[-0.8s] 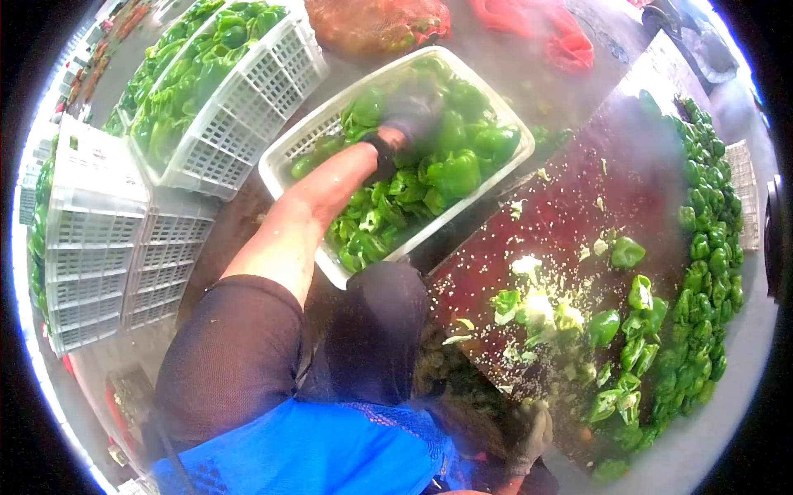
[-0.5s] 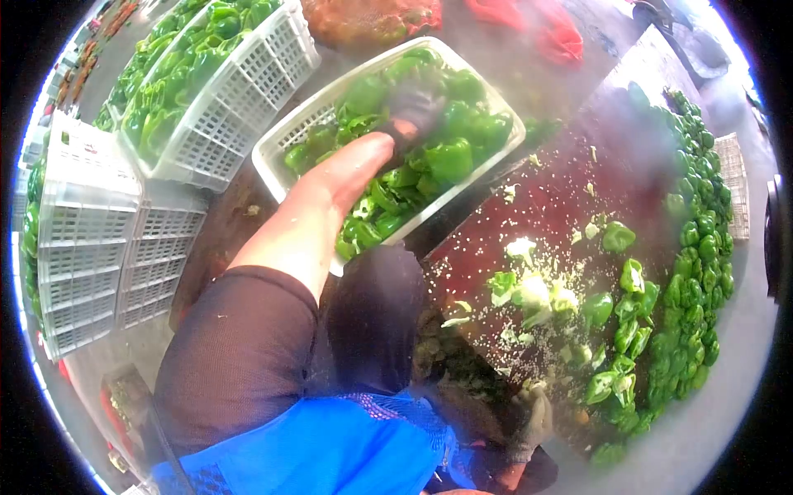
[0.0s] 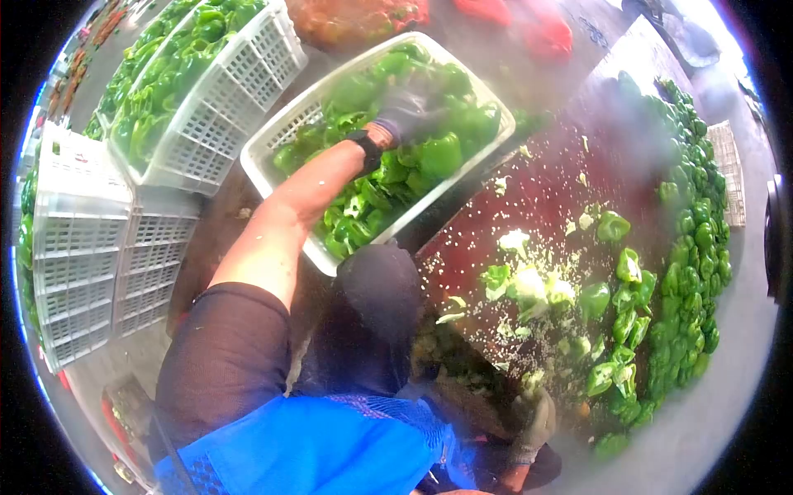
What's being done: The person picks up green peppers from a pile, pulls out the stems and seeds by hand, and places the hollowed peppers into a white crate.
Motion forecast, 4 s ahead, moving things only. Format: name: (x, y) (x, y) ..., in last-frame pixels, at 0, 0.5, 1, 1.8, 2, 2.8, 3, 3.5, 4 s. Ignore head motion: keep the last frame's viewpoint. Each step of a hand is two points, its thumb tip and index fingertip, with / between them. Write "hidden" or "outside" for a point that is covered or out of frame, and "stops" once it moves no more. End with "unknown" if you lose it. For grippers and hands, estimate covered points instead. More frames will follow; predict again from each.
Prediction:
hollowed green pepper: (595, 299) (595, 299) (595, 299) (595, 299) (595, 299) (627, 340) (604, 366) (589, 365) (583, 352)
left hand: (447, 113)/(439, 73) (464, 138)/(454, 92) (462, 143)/(456, 107) (500, 176)/(504, 163) (535, 329)/(550, 335) (625, 348)/(631, 336) (598, 365)/(598, 367) (583, 361)/(594, 341) (558, 361)/(558, 353)
right hand: (547, 400)/(542, 389) (542, 410)/(535, 399) (545, 411)/(539, 398) (567, 437)/(568, 422) (595, 420)/(593, 408) (609, 390)/(604, 365) (604, 404)/(595, 381) (593, 387)/(597, 369) (583, 375)/(586, 362)

